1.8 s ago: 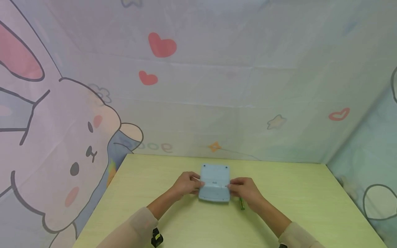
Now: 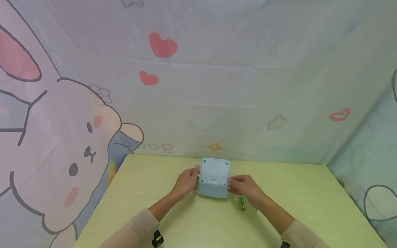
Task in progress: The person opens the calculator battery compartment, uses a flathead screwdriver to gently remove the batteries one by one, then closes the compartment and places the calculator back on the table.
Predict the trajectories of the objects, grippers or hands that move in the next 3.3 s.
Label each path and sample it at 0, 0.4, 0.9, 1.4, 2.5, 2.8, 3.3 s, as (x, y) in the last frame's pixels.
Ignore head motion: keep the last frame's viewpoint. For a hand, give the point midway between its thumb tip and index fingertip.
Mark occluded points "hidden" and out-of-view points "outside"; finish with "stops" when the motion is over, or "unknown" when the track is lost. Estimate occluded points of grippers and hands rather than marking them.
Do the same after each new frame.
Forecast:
right hand: (225, 177) (226, 177) (227, 172) stops

